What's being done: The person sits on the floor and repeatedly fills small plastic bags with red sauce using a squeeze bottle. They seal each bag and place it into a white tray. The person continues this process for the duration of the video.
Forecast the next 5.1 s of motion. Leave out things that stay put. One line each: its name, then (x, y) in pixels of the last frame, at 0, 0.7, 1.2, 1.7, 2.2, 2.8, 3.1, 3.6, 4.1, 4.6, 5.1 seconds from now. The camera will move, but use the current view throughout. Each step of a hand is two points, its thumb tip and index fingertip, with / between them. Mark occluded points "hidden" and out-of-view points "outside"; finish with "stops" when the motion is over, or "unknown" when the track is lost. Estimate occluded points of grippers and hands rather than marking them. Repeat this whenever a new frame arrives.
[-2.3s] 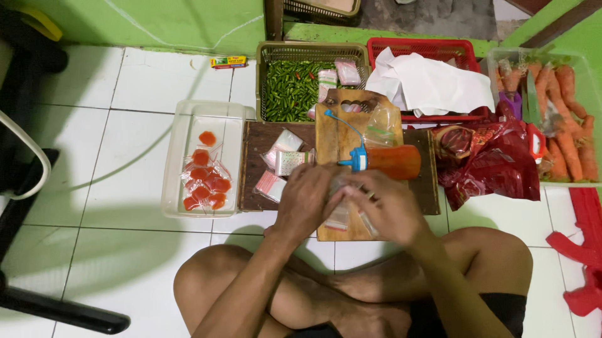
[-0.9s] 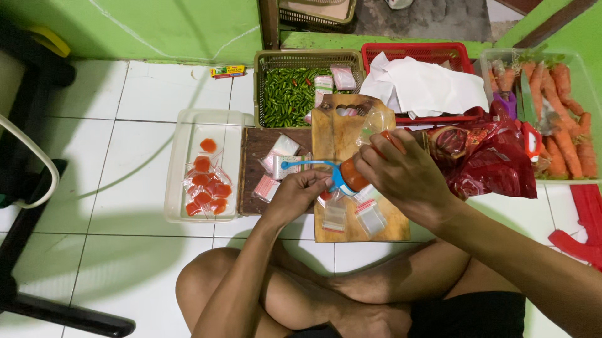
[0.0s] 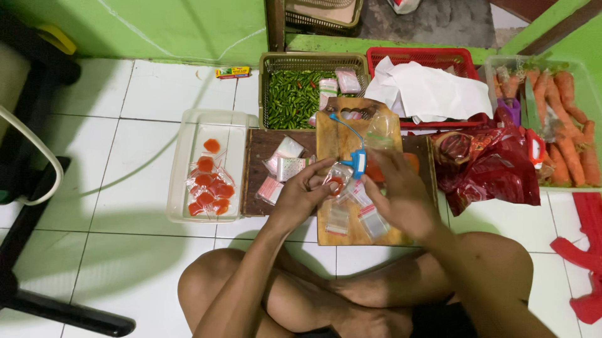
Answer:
small clear zip bag: (337, 181) (339, 186) (339, 187) (337, 185) (307, 169) hidden hidden hidden hidden hidden hidden
small clear zip bag: hidden hidden hidden hidden hidden (325, 187) (335, 186) (334, 187) (339, 183) (338, 187) (345, 194)
left hand: (335, 186)/(331, 160) (337, 179)/(340, 174) (335, 183)/(340, 178) (331, 180)/(337, 173) (304, 174)/(305, 176) (314, 176)/(315, 176) (323, 178)/(320, 174) (340, 190)/(335, 185) (346, 186)/(338, 170) (341, 198)/(335, 196) (349, 202)/(353, 182)
right hand: (361, 177)/(364, 149) (351, 180)/(350, 179) (347, 185)/(349, 181) (347, 181)/(345, 177) (321, 157)/(318, 148) (342, 193)/(328, 183) (345, 181)/(337, 174) (341, 186)/(332, 176) (353, 188)/(352, 181) (349, 196)/(348, 195) (353, 195)/(360, 197)

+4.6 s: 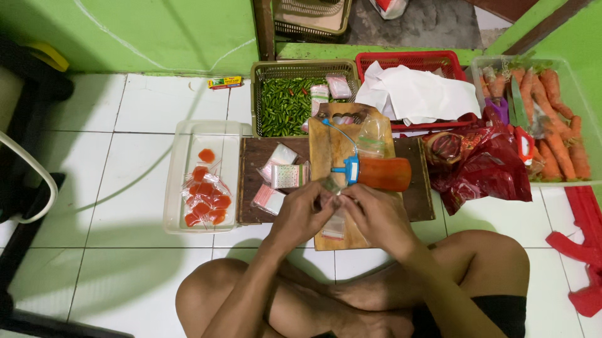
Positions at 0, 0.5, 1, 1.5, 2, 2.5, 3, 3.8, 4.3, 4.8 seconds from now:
red sauce squeeze bottle with blue cap: (378, 173) (378, 173) (378, 173) (374, 170) (363, 174) (361, 175) (359, 175) (380, 169) stops
small clear zip bag: (332, 192) (339, 198) (338, 196) (322, 185) (327, 196) (327, 204) (325, 203) (332, 184) (337, 195) (336, 197)
left hand: (335, 202)/(329, 201) (344, 206)/(346, 187) (345, 206)/(342, 181) (328, 192)/(319, 175) (338, 200)/(331, 184) (327, 188)/(330, 189) (326, 186)/(330, 188) (332, 191)/(328, 166) (331, 194)/(336, 189) (334, 193)/(337, 192)
right hand: (343, 200)/(343, 199) (347, 200)/(355, 201) (340, 201)/(339, 202) (374, 188)/(372, 154) (380, 164)/(361, 160) (372, 163)/(360, 163) (381, 165)/(361, 163) (346, 184)/(347, 173) (343, 192)/(342, 186) (340, 196)/(341, 189)

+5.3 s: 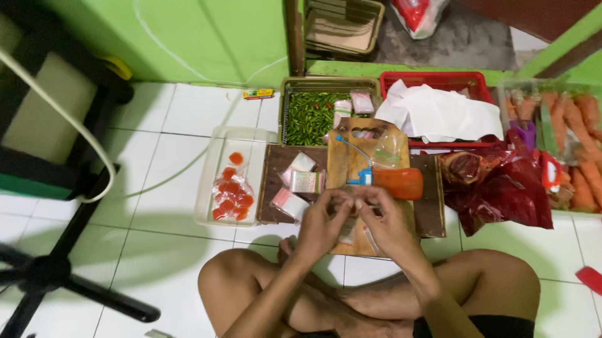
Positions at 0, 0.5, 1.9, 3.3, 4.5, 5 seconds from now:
small clear zip bag: (354, 206) (334, 200) (253, 186) stops
small clear zip bag: hidden hidden (353, 200) (359, 201) (357, 209) (340, 192)
left hand: (354, 204)/(352, 196) (315, 195)/(320, 185) (360, 216)/(354, 212) (361, 214)/(351, 214) (361, 209)/(356, 198) (340, 203)/(335, 188)
right hand: (353, 202)/(354, 192) (342, 192)/(336, 187) (357, 205)/(355, 191) (361, 214)/(368, 216) (358, 213)/(353, 203) (397, 186)/(387, 155)

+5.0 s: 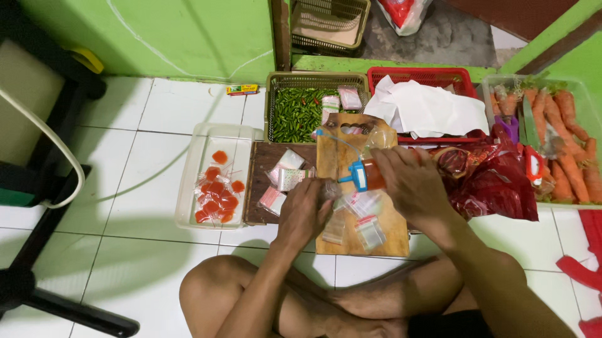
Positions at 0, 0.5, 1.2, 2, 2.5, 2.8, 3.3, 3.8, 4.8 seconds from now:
red sauce squeeze bottle with blue cap: (378, 173) (370, 178) (368, 183) (377, 173) stops
small clear zip bag: (330, 191) (333, 201) (331, 208) (337, 188) (344, 194) (348, 202) (342, 200) (278, 184) (208, 166)
left hand: (330, 202)/(325, 187) (344, 209)/(340, 192) (333, 192)/(338, 195) (338, 192)/(332, 176) (348, 207)/(343, 180) (345, 197)/(346, 192) (341, 195)/(345, 193) (241, 171)/(239, 167) (338, 193)/(329, 189)
right hand: (388, 183)/(377, 152) (384, 178)/(365, 169) (379, 176)/(367, 174) (371, 194)/(374, 155) (357, 187)/(354, 181) (353, 198)/(351, 193) (349, 198)/(350, 190) (293, 174)/(288, 167) (349, 191)/(343, 189)

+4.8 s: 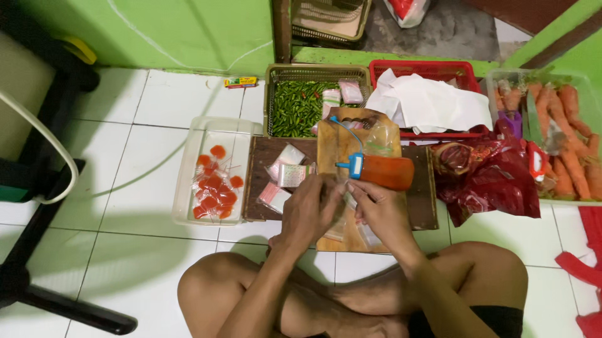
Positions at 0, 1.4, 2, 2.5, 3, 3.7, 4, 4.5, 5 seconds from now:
red sauce squeeze bottle with blue cap: (381, 170) (381, 170) (381, 170) (381, 170) (380, 171) (371, 181) (372, 182) (388, 169) (384, 176)
small clear zip bag: (347, 196) (352, 200) (349, 198) (340, 192) (330, 186) (334, 203) (333, 203) (328, 195) (341, 185)
left hand: (341, 191)/(332, 186) (352, 204)/(344, 206) (351, 208)/(348, 189) (346, 201)/(343, 182) (333, 197)/(324, 182) (334, 190)/(339, 188) (337, 190)/(341, 190) (326, 181)/(328, 181) (342, 190)/(337, 165)
right hand: (351, 188)/(346, 186) (356, 205)/(364, 204) (358, 201)/(362, 192) (364, 191)/(368, 179) (389, 186)/(382, 156) (383, 173)/(372, 167) (384, 174)/(372, 169) (392, 188)/(389, 155) (359, 186)/(359, 173)

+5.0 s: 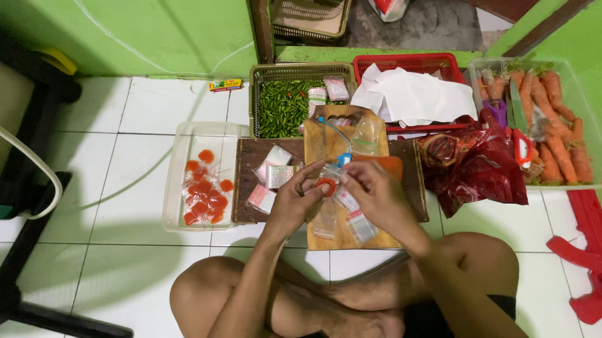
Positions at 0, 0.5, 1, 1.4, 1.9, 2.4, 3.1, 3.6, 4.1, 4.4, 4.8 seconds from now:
small clear zip bag: (327, 182) (331, 191) (327, 189) (311, 187) hidden hidden hidden hidden hidden hidden hidden
small clear zip bag: hidden hidden hidden hidden hidden hidden (331, 179) (334, 189) (336, 193) (340, 196) (335, 196)
left hand: (328, 188)/(323, 162) (327, 190)/(329, 188) (321, 186)/(328, 181) (297, 175)/(305, 173) (265, 177)/(270, 192) (312, 181)/(315, 175) (322, 182)/(324, 177) (341, 194)/(332, 178) (337, 200)/(329, 202) (341, 207)/(345, 180) (340, 205)/(335, 187)
right hand: (345, 182)/(344, 170) (337, 190)/(337, 185) (330, 192)/(333, 185) (312, 179)/(315, 168) (265, 159)/(257, 143) (324, 195)/(325, 198) (342, 186)/(339, 177) (342, 190)/(339, 193) (340, 203)/(342, 199) (344, 199)/(351, 198) (345, 198)/(349, 187)

